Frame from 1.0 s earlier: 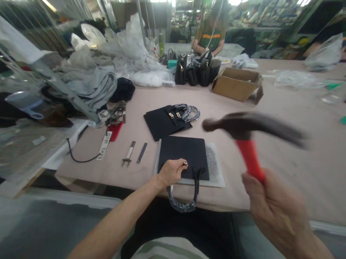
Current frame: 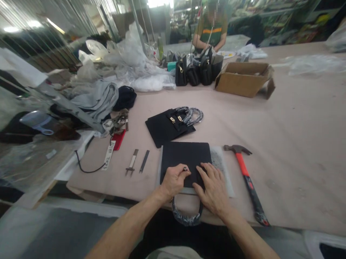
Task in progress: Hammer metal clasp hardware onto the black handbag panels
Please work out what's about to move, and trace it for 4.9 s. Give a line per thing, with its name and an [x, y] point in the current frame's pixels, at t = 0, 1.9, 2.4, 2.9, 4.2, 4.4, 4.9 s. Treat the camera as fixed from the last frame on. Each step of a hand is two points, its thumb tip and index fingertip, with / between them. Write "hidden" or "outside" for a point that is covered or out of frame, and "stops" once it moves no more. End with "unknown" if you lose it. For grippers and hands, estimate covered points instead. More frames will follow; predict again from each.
black handbag panel with wrapped handle: [187, 164] outside hidden hidden hidden hidden hidden
black handbag panel with wrapped handle: [168, 126] [168, 126] [168, 126] [167, 123] [184, 159] stops
thin metal punch rod: [186, 169] [158, 159] stops
right hand: [194, 182]/[196, 168] [199, 169]/[202, 160] [207, 169]/[208, 163] [208, 169]/[208, 163] [215, 170]/[213, 162] [192, 177]/[192, 165] [183, 176]/[177, 169]

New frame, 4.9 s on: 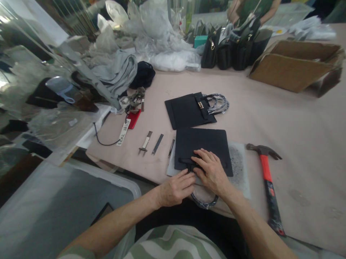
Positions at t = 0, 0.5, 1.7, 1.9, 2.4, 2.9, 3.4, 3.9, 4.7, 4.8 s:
two-pronged metal punch: [146, 142] [148, 140] [170, 146] [166, 146] [171, 148] [173, 151] [169, 151] [171, 152] [177, 154] [179, 154]
left hand: [187, 188]/[192, 190] [153, 148]/[156, 147] [176, 152]/[178, 147] [175, 151]/[175, 148] [180, 153]/[180, 151] [182, 154]/[182, 153] [178, 155]/[179, 154] [181, 156]/[181, 155] [182, 158]/[184, 157] [182, 159]/[185, 157]
right hand: [198, 168]/[192, 159] [196, 169]/[192, 159] [196, 169]/[192, 158] [195, 169]/[192, 158] [195, 170]/[192, 158] [196, 169]/[192, 158] [196, 169]/[191, 158] [195, 170]/[192, 159] [207, 166]/[206, 156] [223, 164]/[223, 155]

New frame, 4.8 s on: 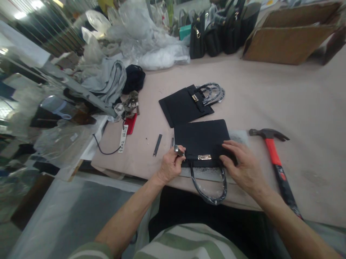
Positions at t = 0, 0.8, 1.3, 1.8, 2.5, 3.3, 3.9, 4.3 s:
claw hammer with orange and black handle: [276, 164] [271, 165] [265, 163] [265, 163] [265, 163] [268, 163] [293, 132] outside
two-pronged metal punch: [179, 152] [173, 151] [169, 148] [169, 146] [170, 145] [180, 150] [184, 147] [184, 147]
left hand: [182, 156]/[184, 154] [179, 155]/[180, 153] [177, 153]/[178, 152] [177, 151]/[179, 150] [177, 150]/[179, 150] [182, 156]/[185, 153] stops
right hand: [224, 155]/[223, 146] [259, 164]/[269, 171] [197, 155]/[193, 155] [195, 164]/[187, 162] [197, 169]/[183, 164] [253, 162]/[258, 158] [267, 157]/[265, 172] [266, 173]/[267, 184]

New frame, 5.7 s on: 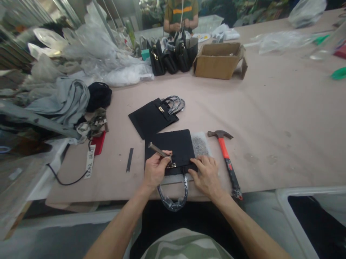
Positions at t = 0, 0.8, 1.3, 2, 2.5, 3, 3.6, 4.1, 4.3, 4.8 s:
two-pronged metal punch: [161, 153] [169, 150] [170, 151] [170, 150] [171, 151] [170, 150] [171, 150] [171, 150] [170, 149] [166, 148]
left hand: [168, 156]/[170, 154] [178, 156]/[180, 152] [177, 156]/[179, 153] [178, 157]/[180, 153] [178, 157]/[180, 153] [178, 157]/[180, 153] [178, 157]/[180, 153] [178, 157]/[180, 153] [178, 155]/[180, 152] [176, 152]/[177, 151]
right hand: [191, 168]/[190, 161] [187, 156]/[191, 157] [186, 158]/[189, 155] [186, 157]/[189, 155] [196, 164]/[190, 165] [194, 170]/[186, 168] [195, 170]/[187, 168] [194, 170]/[187, 168] [192, 168]/[189, 165] [191, 167]/[193, 160]

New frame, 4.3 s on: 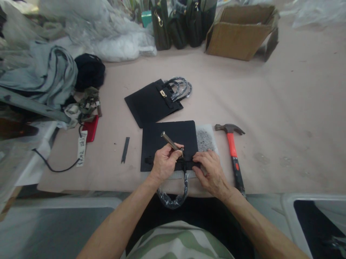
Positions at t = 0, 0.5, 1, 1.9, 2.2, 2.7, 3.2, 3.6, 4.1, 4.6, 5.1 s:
black handbag panel with wrapped handle: [170, 146] [169, 148] [167, 146] [165, 144] [163, 145] [164, 147] [164, 148] [163, 148] [165, 150] [169, 151] [171, 150]
two-pronged metal punch: [171, 142] [167, 142] [161, 145] [163, 143] [169, 136] [168, 136] [169, 136] [169, 136] [174, 137] [176, 136] [181, 139]
left hand: [181, 151]/[183, 147] [179, 148]/[180, 146] [173, 150]/[175, 147] [173, 149]/[176, 146] [177, 144]/[181, 142] [177, 143]/[181, 143] [177, 143]/[181, 144] [178, 145]/[183, 145] [183, 147]/[185, 146] [186, 144]/[188, 145] [190, 149]/[192, 148]
right hand: [196, 166]/[192, 163] [194, 165]/[197, 156] [185, 157]/[184, 154] [183, 158]/[184, 158] [182, 157]/[184, 156] [184, 160]/[185, 158] [186, 160]/[185, 156] [186, 159]/[185, 155] [187, 168]/[188, 146] [193, 163]/[200, 137] [197, 171]/[200, 141]

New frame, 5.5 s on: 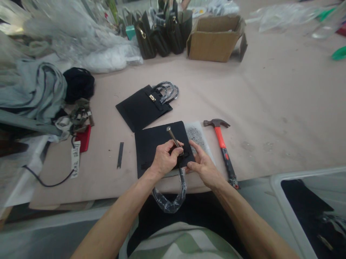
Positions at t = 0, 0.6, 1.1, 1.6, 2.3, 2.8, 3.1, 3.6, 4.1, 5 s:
claw hammer with orange and black handle: [223, 146] [223, 146] [223, 146] [223, 147] [254, 121] [292, 167] [268, 158] [231, 139] [231, 143] [231, 143]
two-pronged metal punch: [175, 139] [170, 138] [178, 146] [183, 153] [186, 153] [187, 152] [188, 152] [187, 152] [138, 135] [106, 157]
left hand: [181, 149]/[184, 146] [179, 146]/[182, 145] [182, 152]/[185, 150] [184, 157]/[187, 154] [186, 158]/[189, 156] [186, 158]/[189, 157] [186, 158]/[189, 158] [187, 157]/[187, 158] [147, 134]/[151, 137] [147, 171]/[154, 168]
right hand: [185, 164]/[188, 139] [186, 164]/[187, 139] [188, 167]/[189, 148] [225, 159]/[224, 153] [245, 133]/[242, 147] [305, 190]/[288, 198] [265, 174]/[267, 184] [229, 143]/[229, 145] [188, 159]/[183, 152] [188, 159]/[180, 162]

